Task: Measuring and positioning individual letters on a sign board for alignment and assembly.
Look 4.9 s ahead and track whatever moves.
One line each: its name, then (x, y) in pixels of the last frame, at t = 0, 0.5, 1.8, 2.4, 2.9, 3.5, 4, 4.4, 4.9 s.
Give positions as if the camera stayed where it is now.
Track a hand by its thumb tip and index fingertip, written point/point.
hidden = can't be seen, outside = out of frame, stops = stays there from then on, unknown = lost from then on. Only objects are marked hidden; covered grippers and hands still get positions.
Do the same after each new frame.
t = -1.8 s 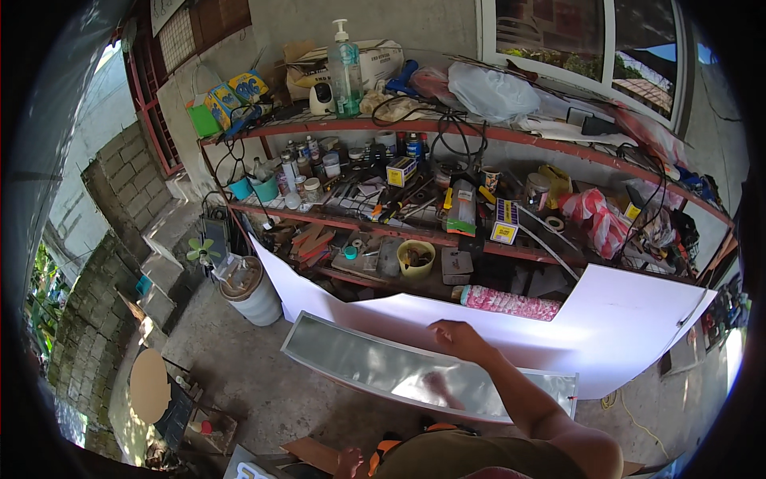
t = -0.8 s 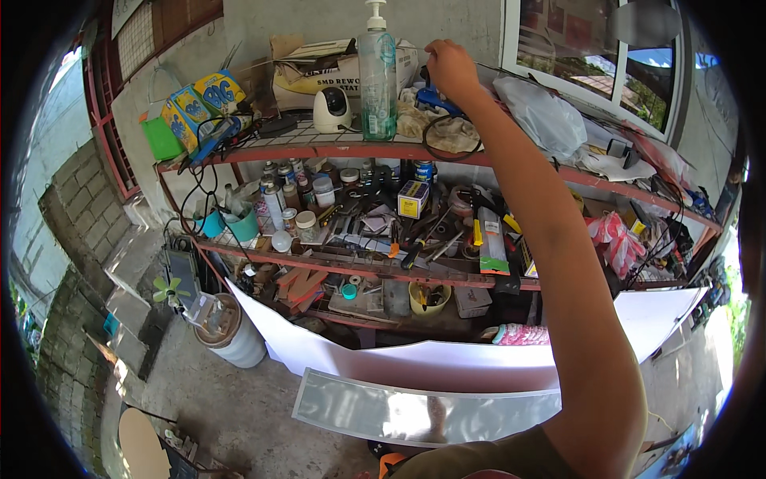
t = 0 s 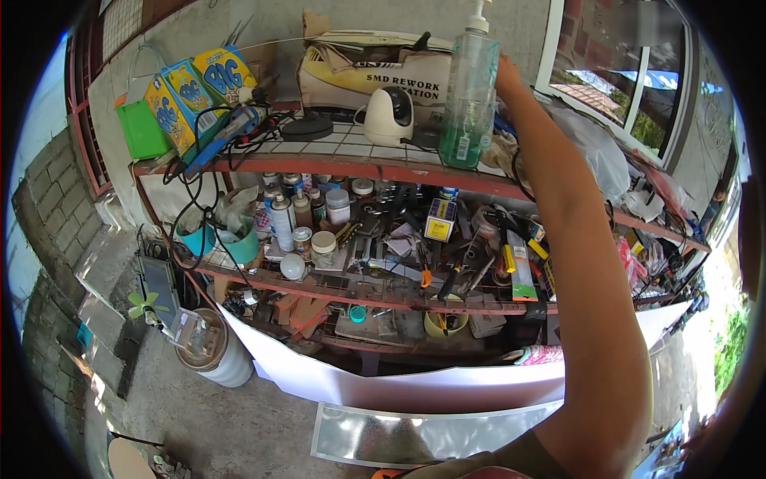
long steel ruler: (498, 59) (504, 28) (618, 104) (555, 384) (581, 395) (650, 406) outside outside outside
left hand: (363, 453)/(366, 453) (373, 447)/(376, 446) (495, 424)/(495, 415) (580, 459)/(582, 446) (614, 459)/(611, 465) (656, 469)/(655, 468) unknown
right hand: (484, 67)/(485, 58) (500, 30)/(503, 32) (724, 214)/(724, 207) (600, 427)/(604, 416) (614, 448)/(618, 444) unknown

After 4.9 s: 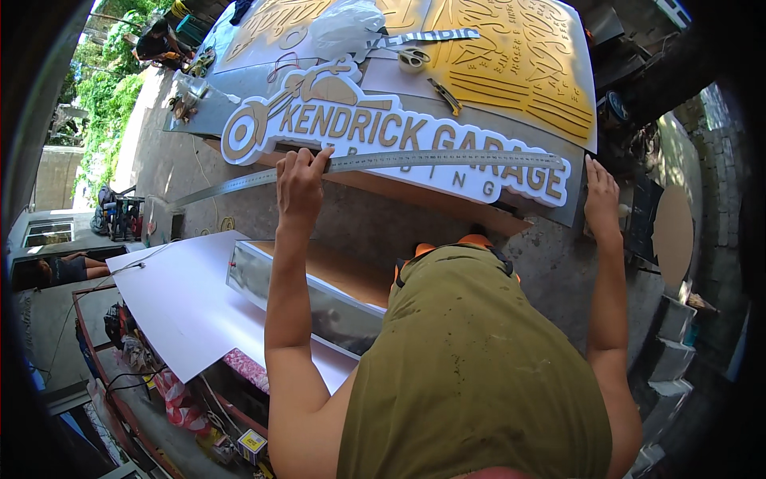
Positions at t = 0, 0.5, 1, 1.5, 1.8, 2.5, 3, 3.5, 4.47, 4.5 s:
long steel ruler: (335, 165) (415, 139) (414, 131) (419, 131) (425, 132) (433, 134) (446, 139) (450, 141) (431, 130) (431, 130)
left hand: (317, 163)/(328, 149) (451, 149)/(469, 139) (443, 135)/(454, 131) (441, 134)/(455, 129) (443, 138)/(456, 130) (440, 142)/(448, 130) (437, 139)/(444, 129) (438, 139)/(444, 130) (377, 159)/(375, 148) (371, 161)/(368, 151)
right hand: (595, 181)/(591, 157) (561, 191)/(563, 169) (544, 184)/(541, 166) (541, 177)/(539, 161) (541, 177)/(539, 160) (546, 174)/(547, 160) (566, 183)/(568, 181) (569, 185)/(569, 186) (553, 190)/(554, 184) (550, 189)/(550, 183)

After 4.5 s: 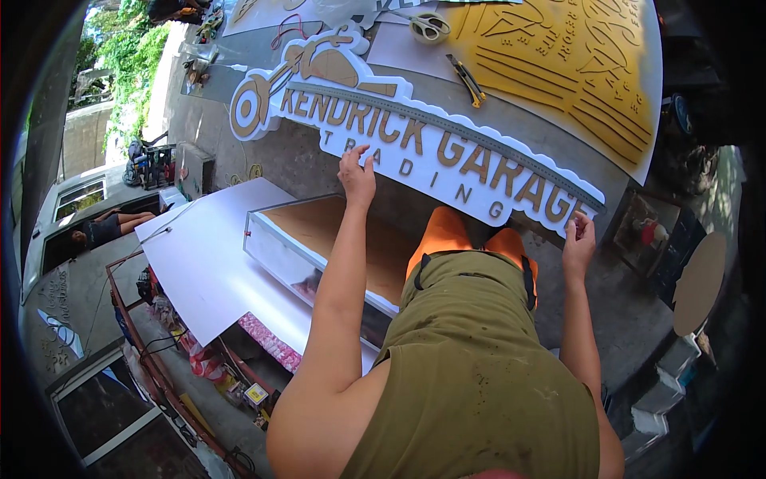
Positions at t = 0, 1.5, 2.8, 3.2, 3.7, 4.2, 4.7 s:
long steel ruler: (444, 122) (412, 115) (405, 113) stops
left hand: (370, 158)/(367, 147) (305, 93)/(294, 90) (303, 92)/(300, 80) (303, 95)/(301, 82) (303, 94)/(300, 83) (303, 92)/(301, 83) (319, 98)/(318, 85)
right hand: (573, 222)/(576, 214) (459, 246)/(459, 244) (457, 244)/(458, 242) (455, 242)/(456, 239) stops

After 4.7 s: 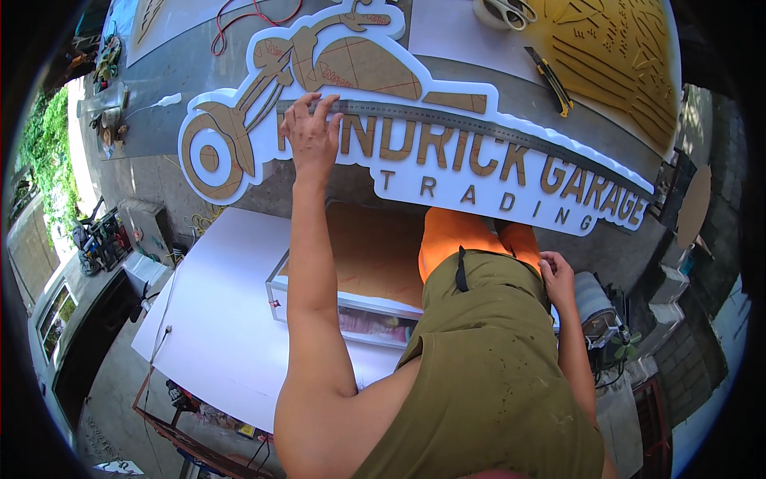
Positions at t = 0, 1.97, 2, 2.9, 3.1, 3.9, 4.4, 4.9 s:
long steel ruler: (474, 125) (495, 131) (498, 131) stops
left hand: (340, 119)/(335, 98) (424, 125)/(427, 107) (423, 126)/(426, 107) (405, 121)/(406, 104) (405, 121)/(405, 104) (412, 127)/(414, 107) (431, 151)/(443, 125) (431, 152)/(444, 125)
right hand: (544, 261)/(542, 256) (546, 184)/(550, 176) (544, 171)/(547, 161) (538, 152)/(542, 138) (538, 153)/(541, 138) (575, 165)/(585, 151) (565, 162)/(567, 149) (565, 159)/(567, 148)

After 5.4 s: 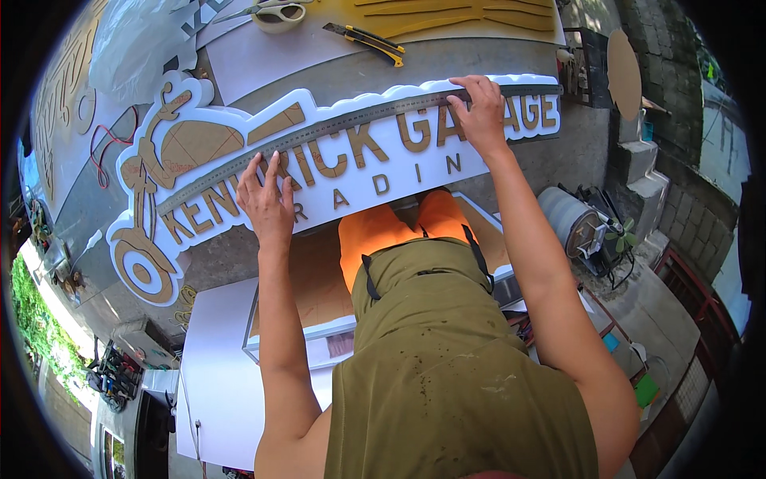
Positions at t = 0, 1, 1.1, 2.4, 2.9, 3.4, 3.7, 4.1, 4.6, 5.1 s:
long steel ruler: (337, 123) (377, 110) (377, 111) (437, 102) (440, 104) (435, 106) (438, 104) (409, 108) (348, 120) (327, 126)
left hand: (286, 182)/(277, 155) (405, 114)/(404, 96) (406, 115)/(404, 97) (515, 99)/(521, 87) (514, 100)/(520, 88) unknown
right hand: (451, 100)/(451, 85) (491, 99)/(490, 86) (495, 100)/(494, 86) (555, 96)/(551, 94) (556, 97)/(553, 95) (556, 98)/(553, 96) (555, 97)/(552, 94) (544, 115)/(550, 96) stops

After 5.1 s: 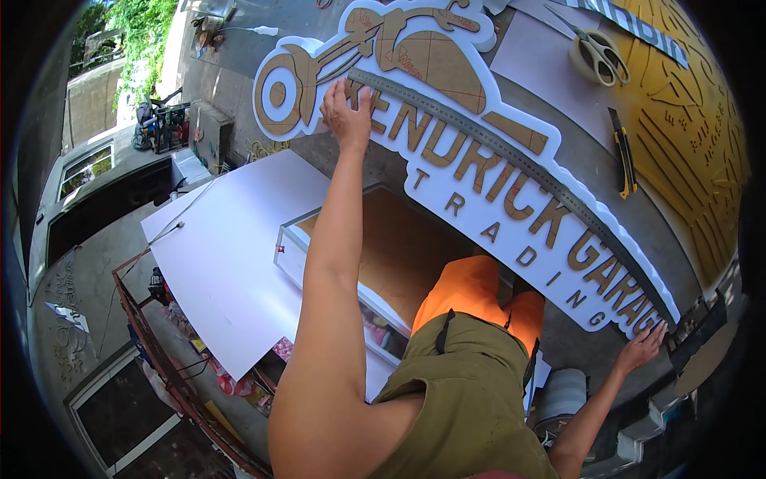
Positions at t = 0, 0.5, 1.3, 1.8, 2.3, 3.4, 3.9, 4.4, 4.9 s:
long steel ruler: (534, 170) (522, 161) (595, 224) stops
left hand: (369, 92)/(344, 80) (379, 90)/(353, 79) (369, 93)/(343, 80) (436, 188)/(427, 164) (519, 301)/(523, 285) (573, 347)/(575, 338) (557, 402)/(555, 396) (557, 414)/(555, 409) (565, 410)/(562, 406)
right hand: (651, 330)/(665, 320) (652, 330)/(667, 320) (649, 330)/(665, 321) (625, 351)/(641, 351) (590, 360)/(592, 355) (634, 362)/(633, 358) (666, 346)/(664, 343) (655, 363)/(655, 356) (665, 333)/(664, 328)

